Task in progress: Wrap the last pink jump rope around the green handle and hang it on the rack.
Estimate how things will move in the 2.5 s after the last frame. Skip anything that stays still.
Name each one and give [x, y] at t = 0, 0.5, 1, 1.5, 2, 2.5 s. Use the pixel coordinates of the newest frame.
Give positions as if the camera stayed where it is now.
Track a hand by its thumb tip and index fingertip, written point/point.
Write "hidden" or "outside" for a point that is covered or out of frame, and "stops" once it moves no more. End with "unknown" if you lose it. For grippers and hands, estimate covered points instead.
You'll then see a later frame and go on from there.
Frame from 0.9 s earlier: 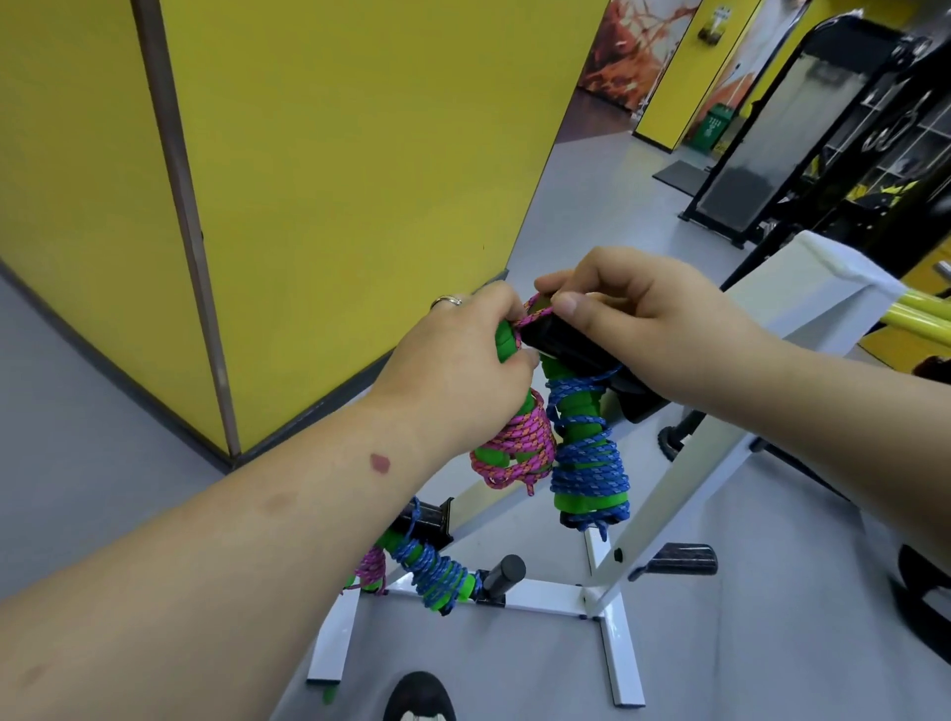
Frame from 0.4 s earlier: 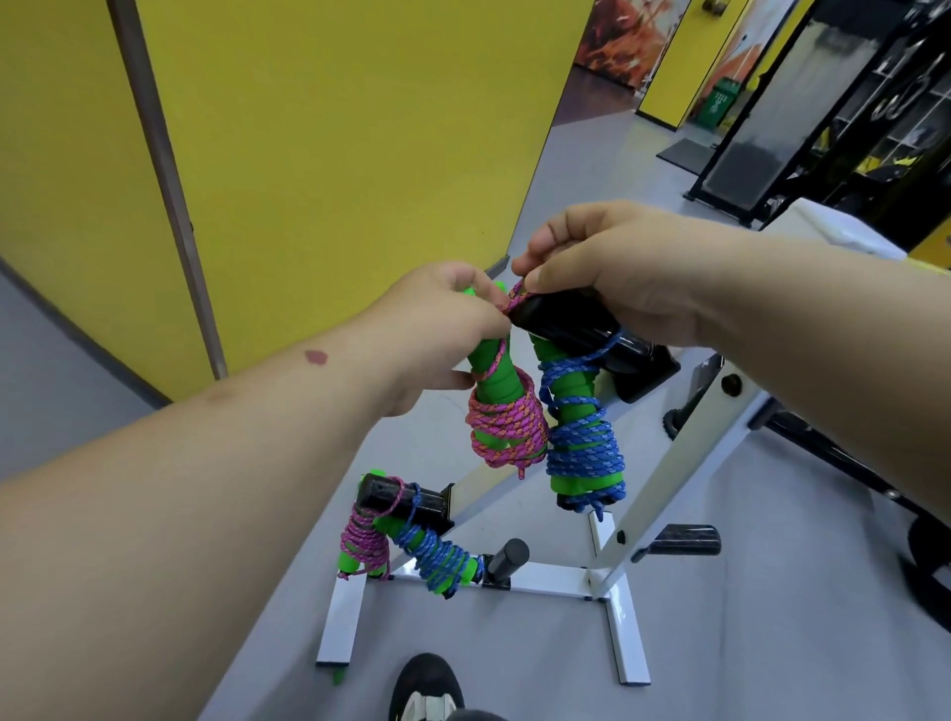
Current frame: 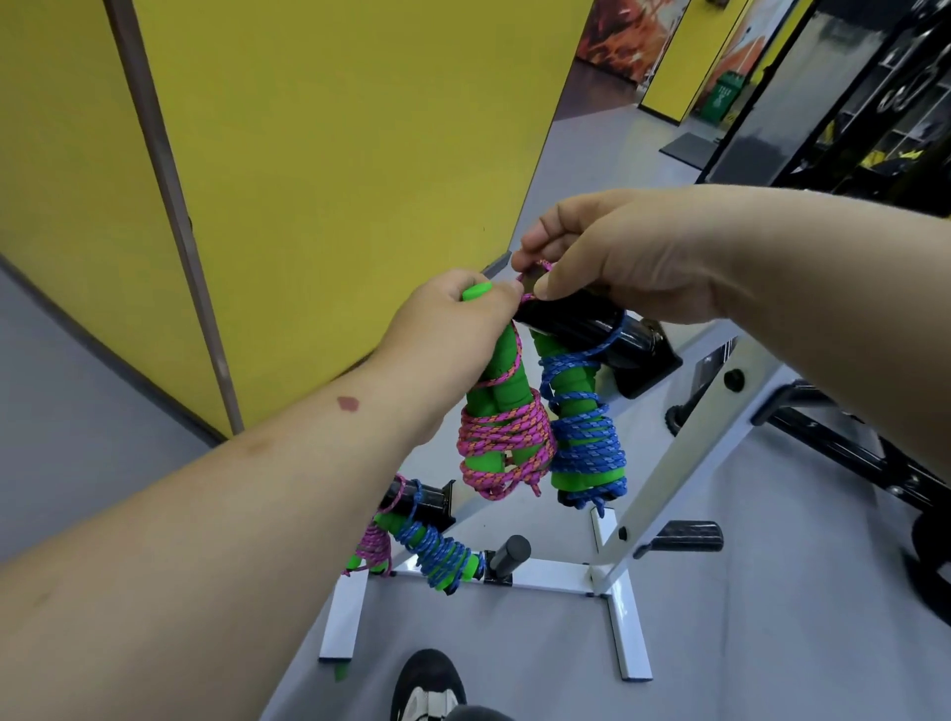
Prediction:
pink jump rope with green handles: [501, 398] [516, 405] [502, 385] [522, 385] [520, 385] [513, 401]
left hand: [527, 279]/[511, 310] [522, 325]/[514, 326] [529, 324]/[525, 289] [562, 351]/[519, 258] [558, 366]/[498, 263] [544, 380]/[493, 271]
right hand: [538, 296]/[516, 260] [555, 313]/[510, 275] [540, 318]/[511, 278] [574, 352]/[554, 299] [578, 336]/[555, 285] [565, 316]/[549, 252]

